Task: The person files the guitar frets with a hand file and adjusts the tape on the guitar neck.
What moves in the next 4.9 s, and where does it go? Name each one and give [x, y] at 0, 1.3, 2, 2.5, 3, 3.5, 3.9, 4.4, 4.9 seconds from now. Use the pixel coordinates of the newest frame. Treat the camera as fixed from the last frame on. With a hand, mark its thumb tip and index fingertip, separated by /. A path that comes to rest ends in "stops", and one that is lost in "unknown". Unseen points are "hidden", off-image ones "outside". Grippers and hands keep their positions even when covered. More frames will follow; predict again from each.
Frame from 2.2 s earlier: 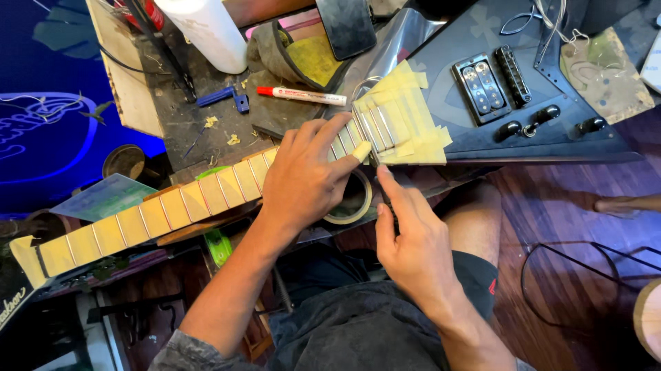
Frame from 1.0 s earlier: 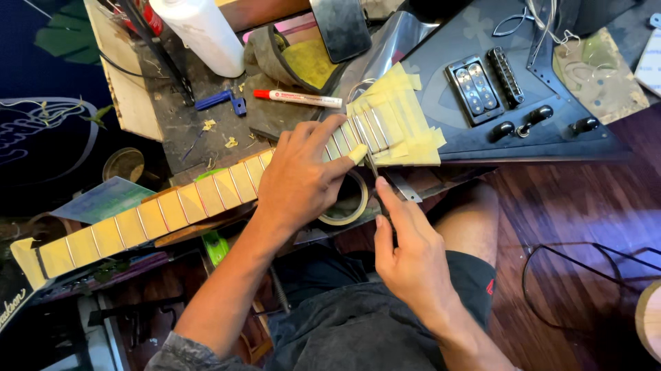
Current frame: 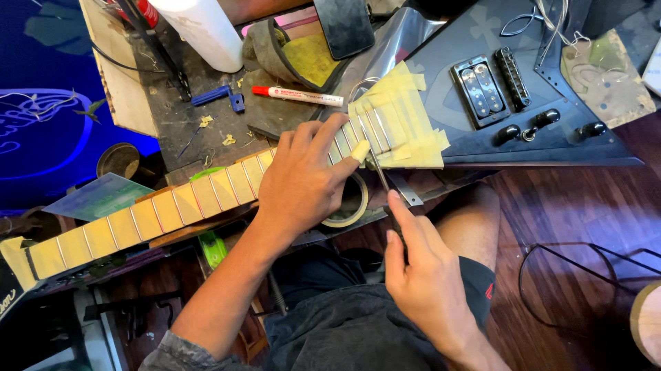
hand file with black and blue handle: [384, 183] [396, 211] [416, 183] [394, 202] [393, 194] [396, 193] [393, 199] [386, 177] [396, 216]
left hand: [335, 176]/[345, 165] [334, 175]/[351, 173] [350, 175]/[347, 136] [353, 173]/[354, 167] [342, 174]/[354, 172] [336, 182]/[351, 164] stops
right hand: [394, 235]/[394, 193] [416, 250]/[406, 216] [436, 224]/[429, 188] [416, 241]/[405, 208] [412, 231]/[405, 198] [414, 231]/[408, 198] [409, 235]/[403, 201] [404, 208]/[394, 176] [411, 254]/[405, 219]

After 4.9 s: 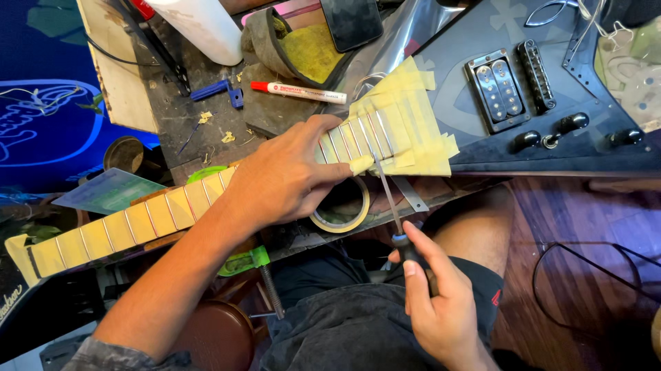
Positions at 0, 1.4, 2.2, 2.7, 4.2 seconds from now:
hand file with black and blue handle: [398, 223] [394, 218] [396, 221] [441, 198] [454, 211]
left hand: [333, 185]/[355, 170] [335, 181]/[347, 171] [330, 182]/[350, 167] [342, 178]/[344, 158] [364, 150]/[350, 122]
right hand: [412, 263]/[408, 225] [399, 260]/[400, 228] [400, 267]/[400, 234] [436, 245]/[453, 206] [450, 262]/[467, 224]

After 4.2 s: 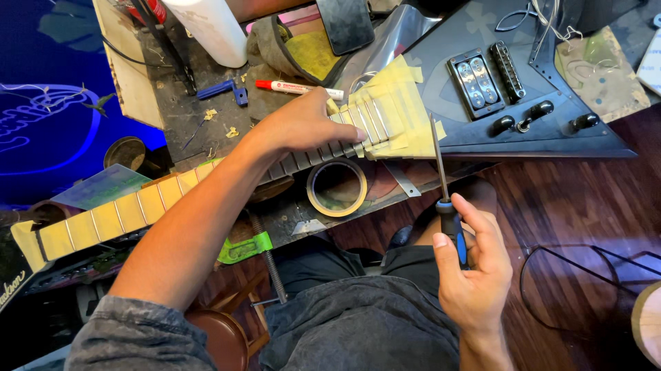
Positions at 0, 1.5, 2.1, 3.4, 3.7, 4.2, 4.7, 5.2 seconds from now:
hand file with black and blue handle: [444, 189] [418, 189] [414, 191] [393, 194] [388, 194] [389, 195] [378, 167] [402, 152]
left hand: [361, 137]/[347, 116] [364, 150]/[327, 108] [371, 168]/[326, 108] [350, 171]/[347, 150] [345, 171]/[343, 158] [322, 163]/[348, 154] [323, 166]/[350, 150] [322, 170]/[349, 156]
right hand: [443, 235]/[456, 200] [424, 233]/[429, 199] [419, 235]/[424, 201] [404, 236]/[405, 203] [397, 236]/[395, 203] [397, 237]/[396, 204] [386, 212]/[379, 176] [405, 192]/[410, 153]

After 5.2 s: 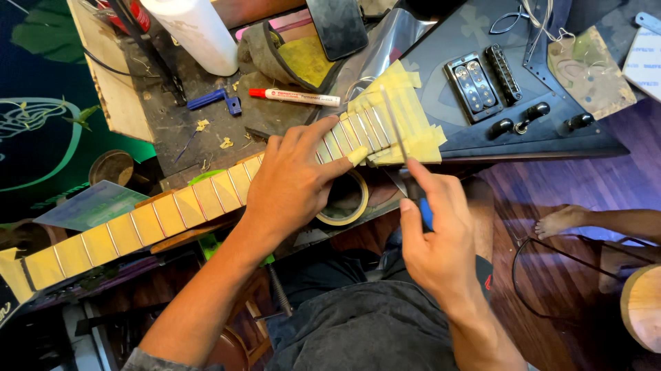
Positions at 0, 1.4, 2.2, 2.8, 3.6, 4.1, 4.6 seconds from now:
hand file with black and blue handle: [404, 160] [376, 164] [390, 199] [378, 171] [392, 200] [395, 208] [395, 209]
right hand: [409, 200]/[412, 161] [387, 203]/[386, 163] [398, 237]/[398, 206] [387, 217]/[381, 177] [403, 239]/[405, 207] [404, 246]/[400, 219] [403, 248]/[401, 215]

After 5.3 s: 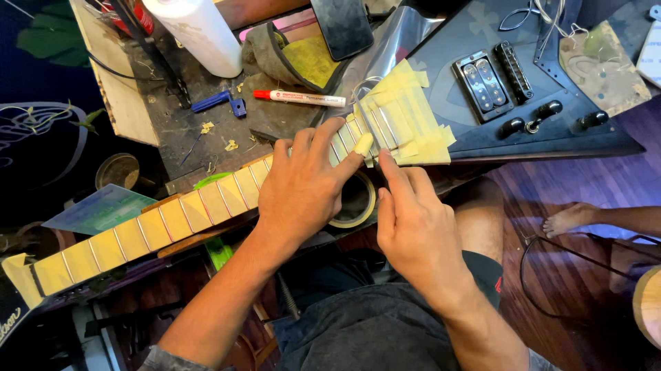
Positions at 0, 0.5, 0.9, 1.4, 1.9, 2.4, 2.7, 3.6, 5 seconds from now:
hand file with black and blue handle: [379, 153] [377, 151] [402, 204] [386, 170] [388, 182] [380, 161] [402, 207] [396, 191] [403, 198]
left hand: [335, 174]/[354, 154] [337, 174]/[357, 153] [331, 186]/[362, 164] [332, 184]/[365, 151] [336, 181]/[355, 167] [337, 176]/[358, 160] [333, 177]/[358, 158] [335, 177]/[360, 162] [333, 177]/[356, 164]
right hand: [383, 195]/[384, 153] [383, 196]/[381, 154] [412, 245]/[413, 209] [396, 211]/[395, 171] [395, 222]/[392, 185] [387, 207]/[383, 168] [412, 248]/[411, 213] [406, 233]/[404, 198] [412, 239]/[413, 202]

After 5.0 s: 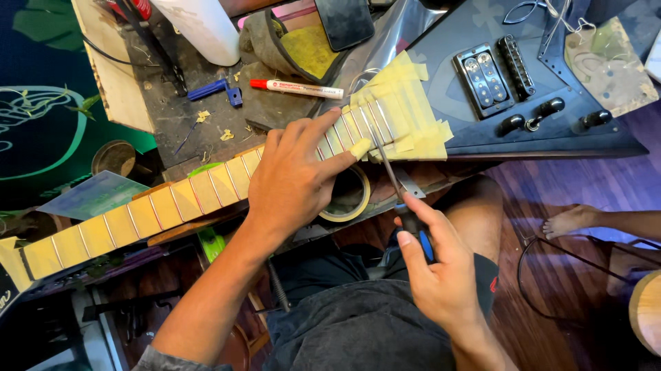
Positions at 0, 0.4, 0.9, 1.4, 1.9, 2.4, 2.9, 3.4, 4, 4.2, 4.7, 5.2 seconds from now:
hand file with black and blue handle: [398, 193] [393, 200] [389, 189] [418, 183] [397, 206] [397, 201] [395, 197] [395, 187] [395, 196] [379, 157] [379, 159] [377, 152]
left hand: [328, 169]/[351, 157] [328, 169]/[357, 152] [325, 166]/[351, 155] [334, 181]/[358, 168] [327, 174]/[355, 154] [330, 172]/[355, 153] [329, 173]/[359, 150] [328, 177]/[357, 160] [332, 171]/[355, 161] [334, 169]/[354, 159] [334, 171]/[356, 161] [332, 174]/[353, 155]
right hand: [405, 234]/[408, 197] [400, 244]/[394, 210] [396, 234]/[389, 198] [438, 224]/[438, 184] [414, 246]/[408, 210] [415, 241]/[408, 207] [410, 237]/[404, 205] [412, 227]/[407, 187] [408, 239]/[407, 200] [387, 197]/[385, 157] [389, 199]/[388, 157] [392, 188]/[387, 153]

